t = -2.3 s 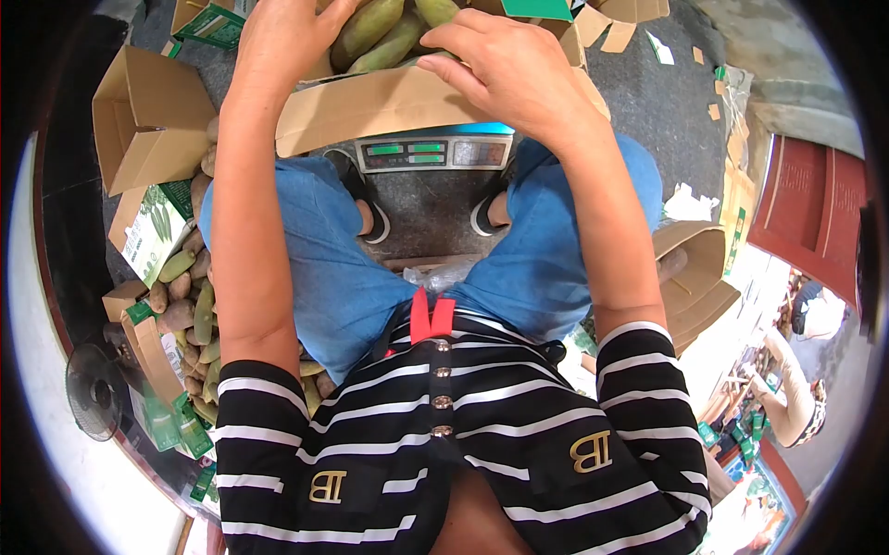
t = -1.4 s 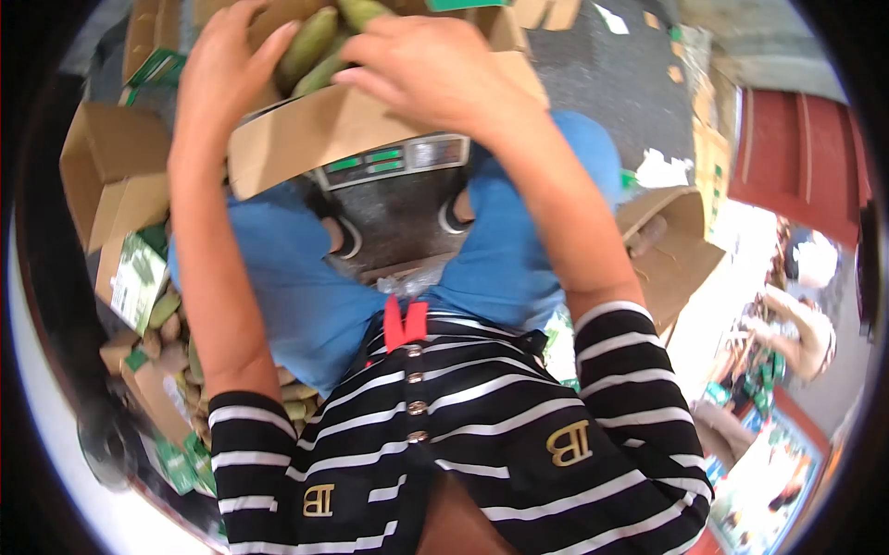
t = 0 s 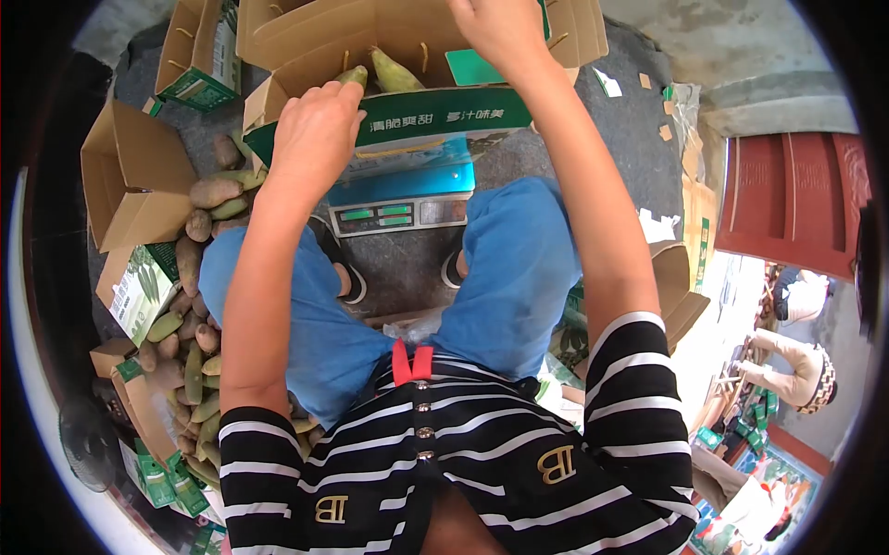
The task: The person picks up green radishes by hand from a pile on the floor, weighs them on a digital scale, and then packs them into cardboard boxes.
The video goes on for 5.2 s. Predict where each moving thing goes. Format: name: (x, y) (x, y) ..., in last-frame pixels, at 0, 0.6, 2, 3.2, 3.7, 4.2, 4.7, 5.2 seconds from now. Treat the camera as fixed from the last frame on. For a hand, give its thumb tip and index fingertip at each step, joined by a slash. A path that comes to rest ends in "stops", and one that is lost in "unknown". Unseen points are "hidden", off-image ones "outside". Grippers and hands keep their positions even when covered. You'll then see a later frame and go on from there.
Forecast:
cardboard box packed with green radishes: (403, 86) (419, 85) (652, 234) stops
green and white cardboard box: hidden hidden hidden hidden (561, 34) (570, 85) (566, 134) (610, 157)
left hand: (358, 113)/(350, 102) (352, 123)/(338, 118) (488, 161)/(476, 152) (395, 185)/(386, 167) (394, 192)/(386, 172) stops
right hand: outside (424, 18)/(438, 14) (575, 188)/(572, 189) (574, 252)/(578, 252) (535, 44)/(537, 32) (613, 106)/(603, 101) (583, 160)/(602, 146) (651, 162)/(654, 164)

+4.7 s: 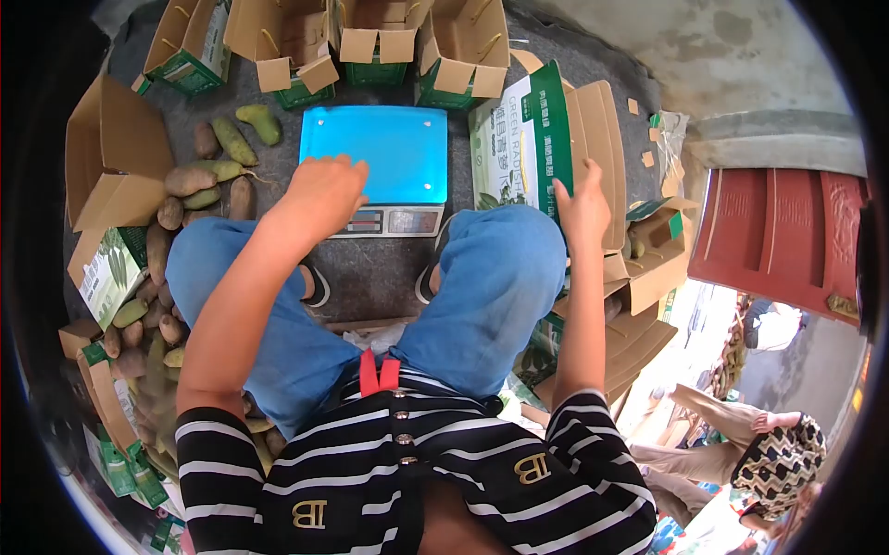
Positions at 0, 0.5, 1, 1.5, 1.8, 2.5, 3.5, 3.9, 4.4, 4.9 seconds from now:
green and white cardboard box: (545, 155) (587, 182) (466, 96) (323, 107) (313, 123) (319, 123) (309, 124) (308, 117) (324, 111) (324, 129)
brown muddy radish: hidden hidden hidden hidden hidden hidden (229, 310) (233, 316) (131, 220) (282, 143)
left hand: (358, 200)/(350, 182) (359, 202)/(352, 185) (390, 203)/(389, 179) (357, 199)/(363, 177) (367, 199)/(374, 181) (383, 221)/(390, 203) (223, 301)/(200, 298) (232, 311)/(204, 309) (135, 243)/(102, 246) (272, 129)/(251, 86)
right hand: (558, 183)/(580, 170) (628, 191)/(631, 193) (600, 194)/(604, 176) (414, 149)/(394, 133) (399, 147)/(386, 135) (370, 159)/(382, 149) (360, 142)/(367, 132) (362, 148)/(369, 139) (375, 150)/(374, 140) (366, 153)/(369, 144)

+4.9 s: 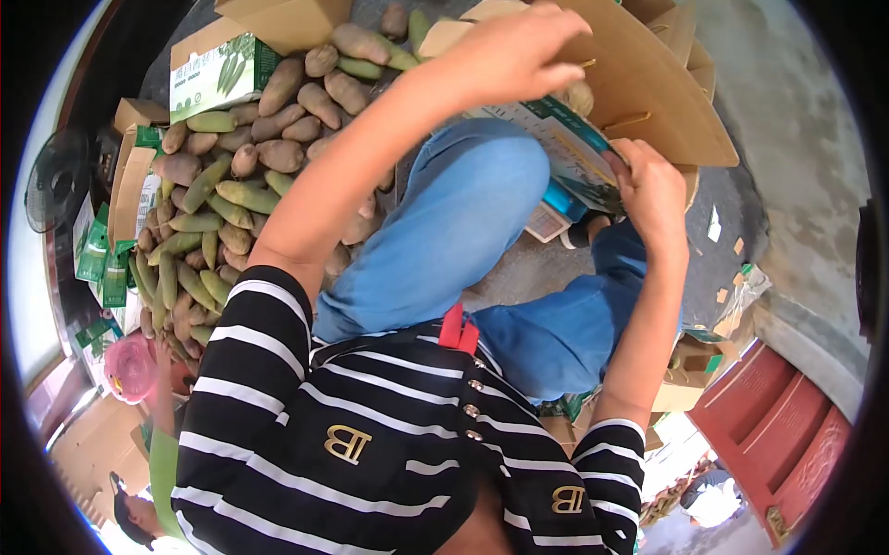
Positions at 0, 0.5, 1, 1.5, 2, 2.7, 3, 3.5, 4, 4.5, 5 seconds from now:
green and white cardboard box: (590, 111) (576, 104) (591, 104) (597, 114) (585, 111) (584, 110) (593, 108) (603, 120) (580, 109) (568, 106) (604, 117)
brown muddy radish: (358, 221) (358, 221) (358, 221) (358, 221) (358, 221) (369, 214) (354, 167) (597, 34) hidden hidden hidden
brown muddy radish: (379, 154) (379, 154) (379, 154) (379, 154) (379, 154) (379, 154) (379, 154) (379, 154) (379, 154) (375, 156) (380, 95)
left hand: (576, 80)/(579, 31) (365, 173)/(329, 161) (344, 171)/(348, 182) (559, 21)/outside (430, 25)/(427, 3) (377, 225)/(364, 195) (369, 172)/(342, 147) (590, 24)/outside (367, 151)/(348, 143) (387, 173)/(371, 184) (368, 116)/(363, 122)

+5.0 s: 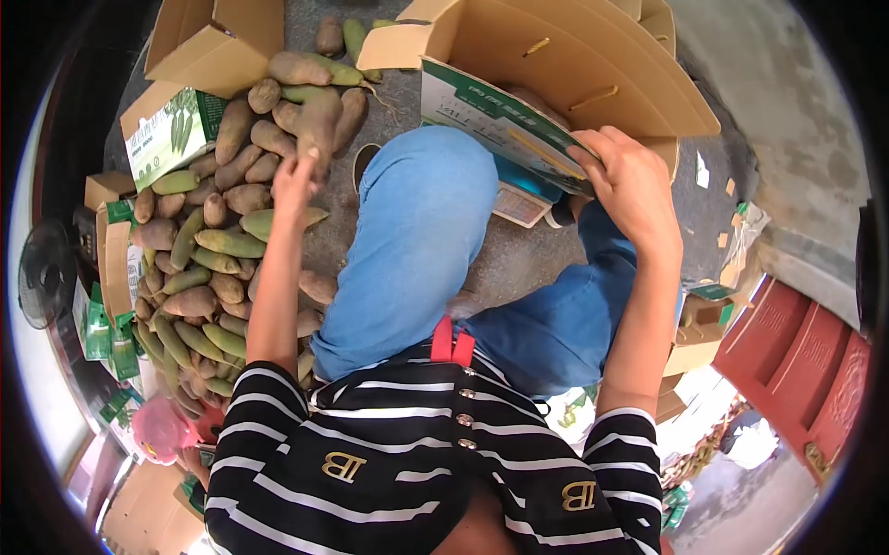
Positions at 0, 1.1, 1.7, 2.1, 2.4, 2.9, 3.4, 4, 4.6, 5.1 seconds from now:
green and white cardboard box: (556, 97) (508, 110) (530, 96) (579, 123) (597, 129) (610, 122) (615, 109) (593, 95) (518, 80) (522, 74)
green and white cardboard box: hidden hidden hidden (689, 233) (689, 233) (675, 242) (717, 129) (696, 71) stops
brown muddy radish: (318, 286) (320, 289) (282, 167) (527, 28) (620, 123) hidden hidden hidden hidden hidden
left hand: (315, 149)/(313, 155) (322, 272)/(309, 281) (292, 166)/(273, 160) (541, 36)/outside (544, 143)/(545, 101) (574, 144)/(591, 130) (573, 145)/(600, 129) (578, 147)/(589, 139) (589, 144)/(587, 140) (608, 154)/(600, 142)
right hand: (579, 155)/(581, 143) (575, 151)/(579, 139) (576, 153)/(578, 139) (585, 166)/(584, 138) (676, 250)/(693, 241) (636, 272)/(642, 273) (704, 149)/(707, 154) (712, 137)/(712, 128) (619, 161)/(625, 155) (642, 159)/(641, 148)

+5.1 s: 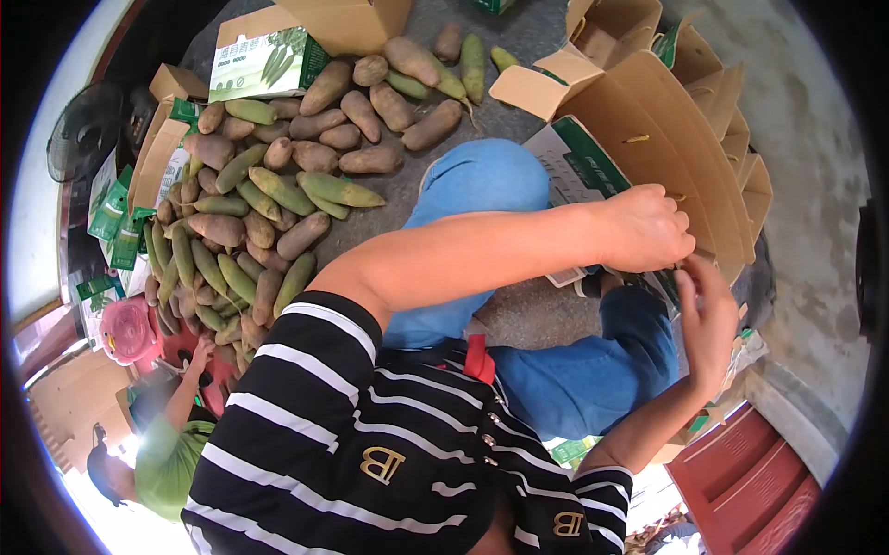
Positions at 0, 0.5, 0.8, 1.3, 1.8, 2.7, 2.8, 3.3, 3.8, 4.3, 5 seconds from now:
green and white cardboard box: (625, 166) (654, 204) (654, 197) (643, 194) (682, 239) (669, 259) (670, 261) (672, 252) (683, 236) (678, 229) (673, 209)
green and white cardboard box: hidden hidden hidden hidden hidden (577, 465) (578, 453) (592, 451) (636, 459) (782, 366) (759, 216)
left hand: (664, 257)/(663, 245) (688, 256)/(694, 238) (686, 254)/(692, 236) (685, 248)/(685, 230) (678, 247)/(687, 222) (652, 235)/(667, 222) (653, 237)/(667, 225) (651, 236)/(663, 223) (649, 232)/(665, 221) stops
right hand: (690, 271)/(691, 261) (673, 542)/(595, 540) outside (739, 287)/(747, 259) (696, 337)/(703, 328) (586, 472)/(594, 478) (566, 470)/(573, 471) (531, 452)/(543, 436) (639, 487)/(639, 487) (819, 427)/(816, 431) (712, 244)/(719, 233)

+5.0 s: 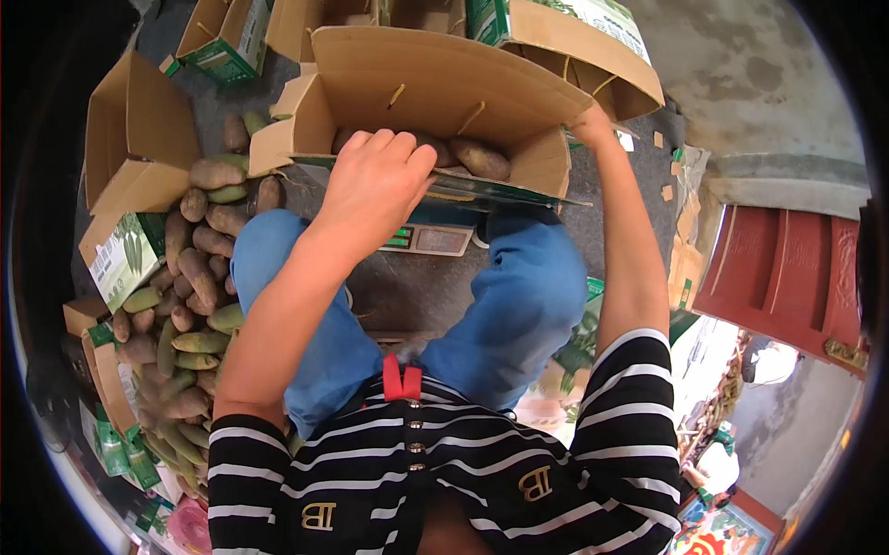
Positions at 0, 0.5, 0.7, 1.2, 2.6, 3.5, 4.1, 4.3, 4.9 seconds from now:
green and white cardboard box: (431, 139) (411, 149) (385, 171) (374, 164) (397, 166) (362, 162) (409, 162) (426, 155) (449, 162)
green and white cardboard box: (583, 53) (569, 35) stops
tapered green radish: (229, 318) (229, 318) (229, 318) (229, 318) (229, 318) (255, 317) (165, 231) (236, 113) (456, 160)
left hand: (422, 181)/(422, 163) (430, 186)/(424, 168) (392, 179)/(384, 157) (227, 325)/(222, 321) (233, 185)/(216, 151) (255, 328)/(246, 310) (201, 245)/(172, 230) (278, 136)/(236, 91) (436, 179)/(413, 147)
right hand: (558, 115)/(559, 99) (480, 161)/(495, 124) (415, 216)/(425, 180) (420, 186)/(413, 170) (441, 201)/(422, 184) (435, 195)/(417, 177) (445, 204)/(427, 179) (447, 202)/(430, 179) (453, 202)/(450, 195)

